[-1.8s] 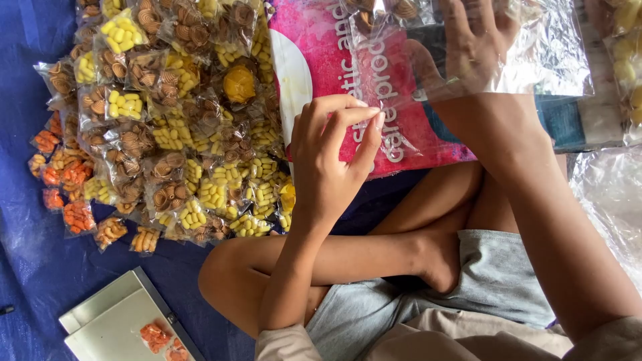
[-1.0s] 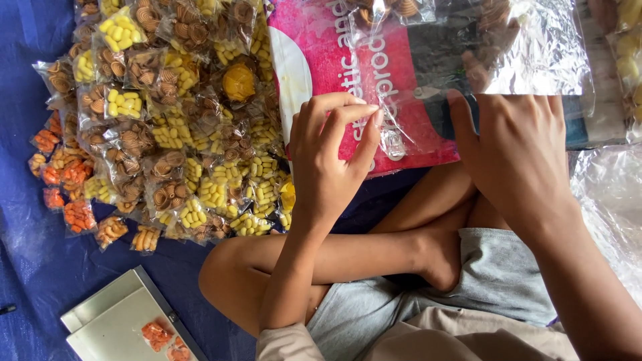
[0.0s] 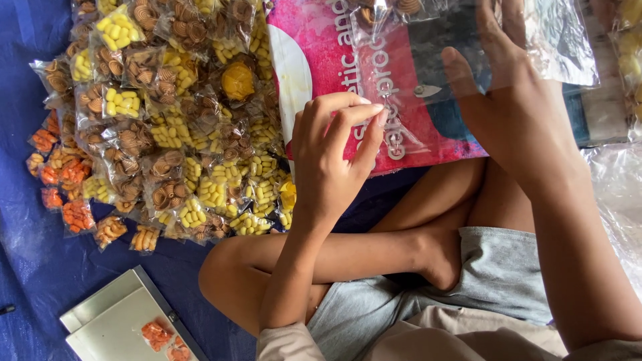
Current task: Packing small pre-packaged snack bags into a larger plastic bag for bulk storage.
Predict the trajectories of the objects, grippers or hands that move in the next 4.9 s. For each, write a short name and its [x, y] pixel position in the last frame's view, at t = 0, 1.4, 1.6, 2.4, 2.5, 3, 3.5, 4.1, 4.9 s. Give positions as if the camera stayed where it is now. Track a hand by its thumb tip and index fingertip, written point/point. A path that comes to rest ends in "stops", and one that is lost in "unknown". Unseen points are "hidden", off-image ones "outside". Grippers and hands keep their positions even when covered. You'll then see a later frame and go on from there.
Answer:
large clear plastic bag: [481, 43] [482, 49] [483, 50] [478, 49] [477, 49] [478, 50] [480, 52] [452, 63] [452, 63]
left hand: [380, 113]/[377, 109] [382, 115]/[379, 111] [383, 114]/[379, 110] [376, 110]/[370, 106] [375, 111]/[369, 106] [379, 110]/[375, 104] [392, 141]/[364, 98] [235, 151]/[204, 129] [228, 109]/[215, 114]
right hand: [451, 56]/outside [453, 31]/outside [454, 45]/outside [454, 55]/[509, 2] [450, 55]/[489, 31] [412, 83]/[427, 15] [413, 118]/[424, 37] [408, 144]/[386, 100] [429, 177]/[410, 129]

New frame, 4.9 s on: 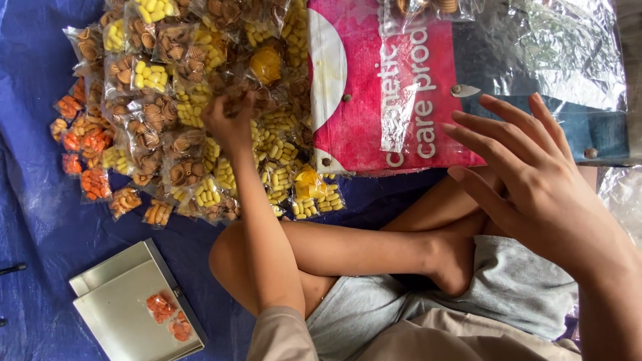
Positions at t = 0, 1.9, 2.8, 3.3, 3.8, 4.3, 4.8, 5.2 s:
small packet of brown swirl snacks: hidden [217, 52] [518, 157] [450, 86] [429, 57] [428, 52] [425, 45] [427, 42]
small packet of brown swirl snacks: hidden [257, 85] [383, 211] [379, 186] [383, 192] [382, 197] stops
left hand: [253, 93]/[239, 97] [245, 96]/[218, 75] [369, 219]/[375, 181] [366, 196]/[372, 163] [368, 199]/[379, 168] [374, 195]/[382, 176] [374, 196]/[384, 177] [374, 202]/[385, 178]
right hand: [458, 180]/[444, 129] [493, 311]/[527, 312] [495, 170]/[552, 154] [435, 128]/[430, 92] [433, 105]/[423, 65] [432, 104]/[419, 61] [420, 112]/[418, 55] [426, 106]/[423, 61]

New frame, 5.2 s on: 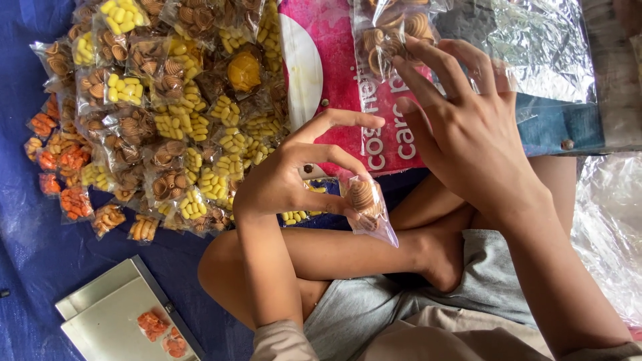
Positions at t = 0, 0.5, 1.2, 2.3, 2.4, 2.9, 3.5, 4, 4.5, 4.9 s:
small packet of brown swirl snacks: [366, 207] [445, 209] [465, 106] [491, 31] [492, 27] [483, 30] stops
left hand: [358, 207]/[367, 182] [433, 240]/[412, 186] [385, 106]/[381, 108] [387, 106]/[384, 107] [387, 107]/[384, 107] [385, 103]/[379, 103] [386, 105]/[380, 106] [384, 104]/[382, 107] [201, 81]/[201, 73] [285, 98]/[257, 89]
right hand: [404, 107]/[398, 62] [444, 252]/[470, 192] [495, 114]/[485, 97] [453, 83]/[492, 19] [454, 78]/[492, 14] [525, 96]/[574, 26] [488, 91]/[499, 32] [487, 96]/[471, 36] [484, 141]/[468, 103] [498, 128]/[487, 105]

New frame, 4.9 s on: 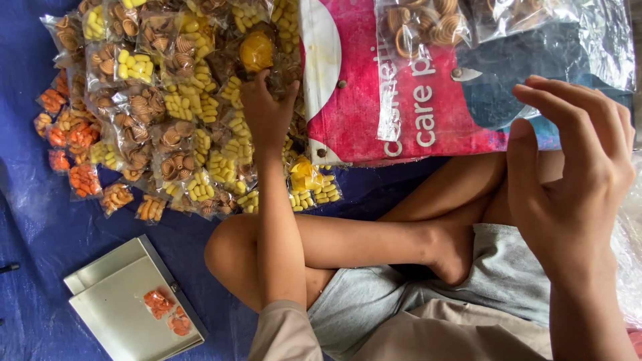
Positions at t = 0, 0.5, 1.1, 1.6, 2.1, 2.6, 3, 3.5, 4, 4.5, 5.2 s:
large clear plastic bag: [504, 45] [504, 45] [504, 45] [504, 45] [509, 41] [510, 42] [508, 42] [510, 39] [510, 39] [513, 37] [518, 35]
small packet of brown swirl snacks: hidden [267, 75] [437, 162] [535, 123] [526, 63] [529, 57] [513, 70] [516, 78] [515, 53] [599, 16] [608, 13]
left hand: [297, 81]/[268, 72] [279, 77]/[263, 68] [433, 207]/[419, 137] [422, 97]/[415, 68] [416, 90]/[413, 90] stops
right hand: [527, 118]/[518, 92] [529, 121]/[523, 100] [462, 203]/[505, 130] [545, 137]/[575, 151] [517, 105]/[515, 87] [551, 79]/[547, 71] [516, 101]/[512, 95] [498, 122]/[538, 96] [502, 80]/[525, 62] [494, 47]/outside [487, 54]/outside

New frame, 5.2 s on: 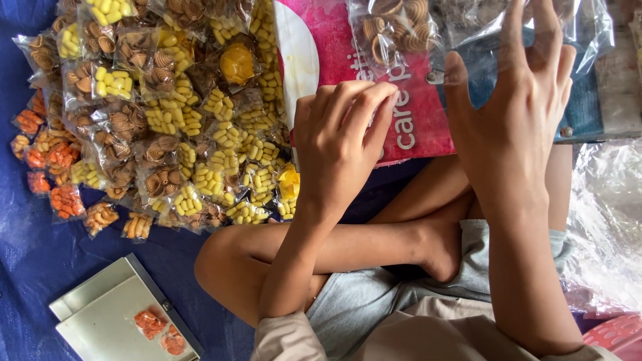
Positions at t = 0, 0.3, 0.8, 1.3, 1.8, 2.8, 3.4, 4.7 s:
large clear plastic bag: [480, 38] [477, 43] [474, 38] [471, 44] stops
small packet of brown swirl snacks: [560, 14] [560, 19] [556, 12] [548, 20] [534, 17] stops
small packet of brown swirl snacks: [133, 48] [133, 48] [133, 48] [133, 48] [133, 48] [142, 57] [429, 74] [475, 122]
small packet of brown swirl snacks: [160, 66] [160, 66] [160, 66] [160, 66] [160, 66] [158, 67] [375, 96] [316, 72]
left hand: [394, 95]/[391, 93] [388, 93]/[390, 90] [388, 95]/[385, 89] [385, 95]/[387, 93] [285, 80]/[285, 66] [155, 81]/[144, 65] [376, 126]/[383, 107] [398, 101]/[401, 57]
right hand: [454, 56]/outside [462, 56]/outside [457, 58]/outside [441, 83]/[496, 0] [397, 126]/[397, 90] [421, 142]/[407, 130] [515, 122]/[495, 33] [502, 126]/[531, 106]

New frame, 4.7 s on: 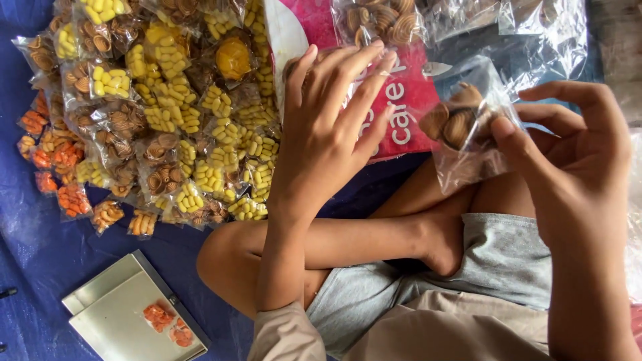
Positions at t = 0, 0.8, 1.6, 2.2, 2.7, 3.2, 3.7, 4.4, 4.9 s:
small packet of brown swirl snacks: [468, 122] [434, 30] [438, 16] hidden hidden hidden hidden hidden hidden
left hand: [390, 99]/[391, 55] [367, 94]/[397, 54] [355, 94]/[398, 53] stops
right hand: [499, 124]/[530, 102] [427, 63]/outside [405, 66]/outside [437, 56]/outside [431, 71]/outside [382, 38]/[372, 5] [391, 16]/[400, 32] [408, 14]/[410, 21] [419, 21]/[418, 18]

